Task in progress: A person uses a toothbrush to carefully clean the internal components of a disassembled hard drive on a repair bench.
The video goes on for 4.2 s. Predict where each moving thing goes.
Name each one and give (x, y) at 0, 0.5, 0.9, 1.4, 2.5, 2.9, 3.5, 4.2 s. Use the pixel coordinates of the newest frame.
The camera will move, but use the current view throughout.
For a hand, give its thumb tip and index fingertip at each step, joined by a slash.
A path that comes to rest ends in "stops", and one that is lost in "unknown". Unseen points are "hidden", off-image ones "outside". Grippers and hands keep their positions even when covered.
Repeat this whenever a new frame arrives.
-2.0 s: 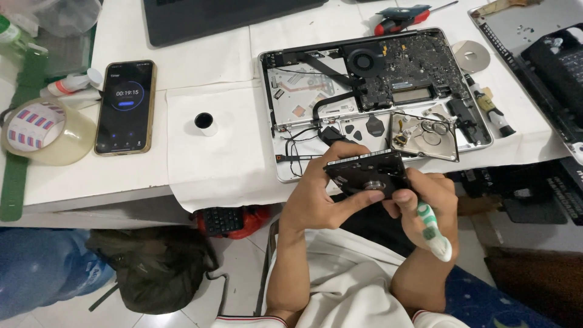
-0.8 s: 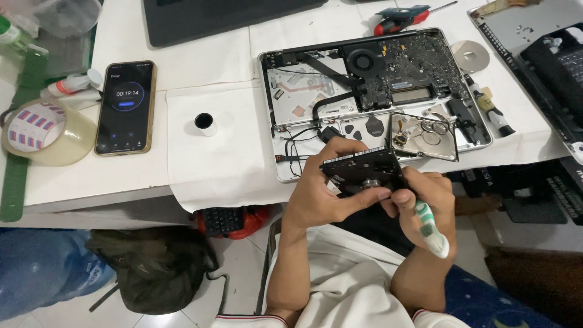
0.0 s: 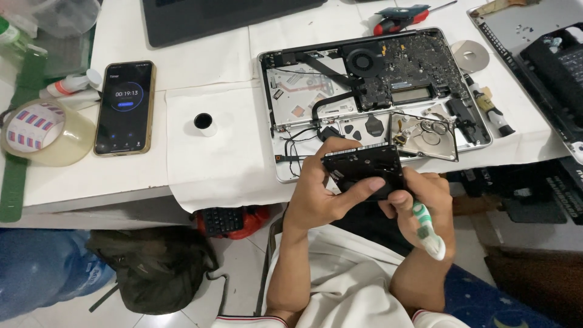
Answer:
black hard drive base: (364, 171) (367, 172) (375, 169) (365, 171) (367, 169) (364, 171) (377, 170) (371, 169)
green and white toothbrush: (424, 224) (429, 222) (440, 222) (424, 221) (427, 222) (422, 221) (439, 217) (433, 217)
right hand: (396, 191)/(393, 206) (403, 192)/(395, 209) (410, 190)/(399, 209) (399, 189)/(390, 205) (400, 189)/(389, 206) (395, 191)/(389, 207) (413, 187)/(399, 206) (407, 188)/(393, 205)

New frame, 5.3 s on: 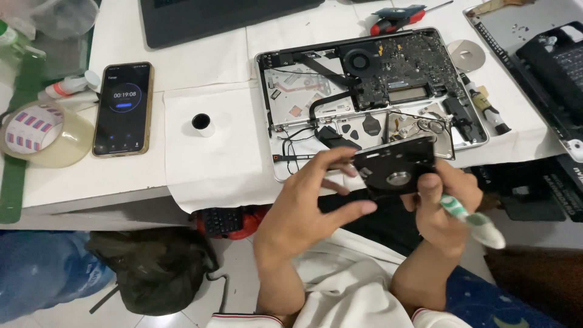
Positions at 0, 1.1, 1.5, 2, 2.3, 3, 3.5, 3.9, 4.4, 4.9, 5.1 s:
black hard drive base: (395, 167) (425, 166) (383, 172) (368, 163) (368, 158) (385, 162) (389, 162) (385, 161) (382, 161) (375, 167) (346, 173)
green and white toothbrush: (462, 213) (490, 214) (449, 221) (429, 209) (432, 220) (449, 234) (456, 231) (451, 229) (447, 228) (430, 238) (393, 243)
left hand: (372, 208)/(357, 157) (395, 292)/(382, 296) (361, 202)/(367, 136) (371, 160)/(369, 145) (368, 154)/(335, 110) (385, 187)/(361, 121) (380, 180)/(361, 121) (379, 170)/(365, 123) (388, 186)/(363, 126) (385, 203)/(354, 108) (360, 187)/(339, 104)
right hand: (427, 181)/(411, 205) (458, 179)/(433, 199) (428, 179)/(402, 206) (401, 174)/(387, 196) (403, 186)/(384, 192) (411, 184)/(422, 178) (418, 182)/(427, 174) (410, 183)/(420, 177) (407, 181)/(417, 175) (383, 196)/(405, 183) (351, 234)/(369, 184)

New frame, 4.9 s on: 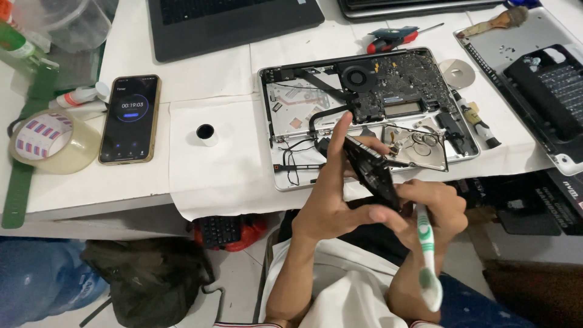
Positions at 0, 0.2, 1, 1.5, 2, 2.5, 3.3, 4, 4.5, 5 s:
black hard drive base: (372, 173) (344, 179) (280, 150) (319, 154) (343, 162) stops
green and white toothbrush: (426, 243) (390, 247) (425, 244) (457, 241) (387, 198) (392, 186) (385, 191) (389, 183) (382, 186) (378, 193)
left hand: (381, 207)/(351, 117) (357, 192)/(336, 114) (264, 170)/(277, 75) (291, 163)/(307, 96) (319, 164)/(346, 118) (323, 164)/(350, 123) (326, 162)/(353, 129) (328, 161)/(354, 129) (325, 159)/(354, 129) (323, 159)/(352, 130)
right hand: (380, 202)/(401, 190) (349, 239)/(367, 190) unknown

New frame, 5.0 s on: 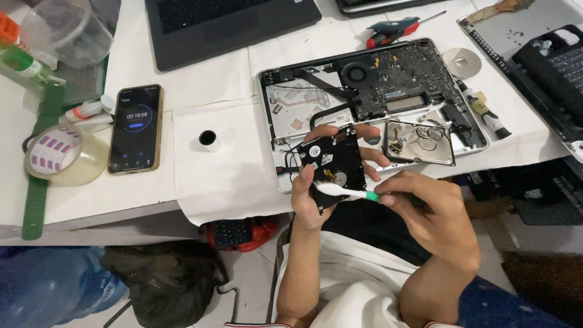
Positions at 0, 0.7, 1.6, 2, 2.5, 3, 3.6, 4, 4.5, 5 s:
green and white toothbrush: (373, 196) (381, 186) (374, 188) (380, 184) (377, 186) (379, 185) (375, 187) (386, 182) stops
right hand: (385, 193)/(381, 190) (393, 186)/(388, 183) (386, 188)/(382, 186) (391, 184)/(386, 181) (391, 184)/(386, 180) (391, 184)/(385, 181) (389, 186)/(383, 183) (396, 183)/(391, 179) (399, 184)/(392, 181) (395, 187)/(389, 184)

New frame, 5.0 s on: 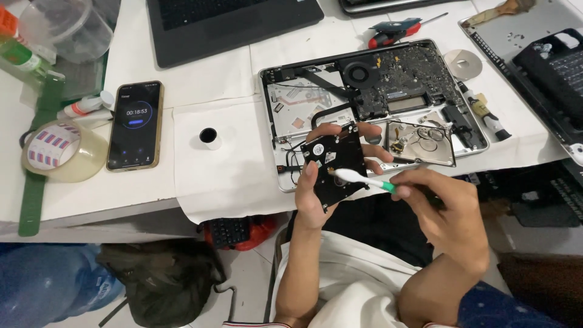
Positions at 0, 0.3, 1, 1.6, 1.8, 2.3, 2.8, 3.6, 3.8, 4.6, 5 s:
green and white toothbrush: (389, 187) (376, 186) (378, 193) (394, 184) (395, 179) (393, 185) (390, 187) (383, 182) (379, 193) (383, 181) (397, 181)
right hand: (396, 188)/(390, 185) (390, 184)/(384, 180) (390, 191)/(383, 186) (402, 186)/(395, 181) (403, 180)/(398, 174) (401, 187)/(395, 182) (399, 187)/(393, 183) (397, 181)/(390, 175) (392, 190)/(385, 186) (395, 181)/(387, 174) (403, 183)/(395, 177)

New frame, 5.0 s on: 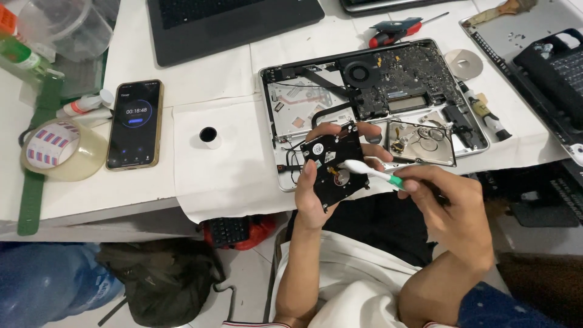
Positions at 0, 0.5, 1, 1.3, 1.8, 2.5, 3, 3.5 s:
green and white toothbrush: (396, 181) (386, 191) (376, 193) (385, 181) (397, 180) (392, 178) (398, 178) (393, 185)
right hand: (403, 184)/(394, 177) (396, 191)/(385, 186) (388, 193)/(380, 187) (395, 183)/(386, 176) (405, 181)/(394, 175) (401, 178)/(392, 173) (406, 181)/(397, 175) (400, 186)/(388, 182)

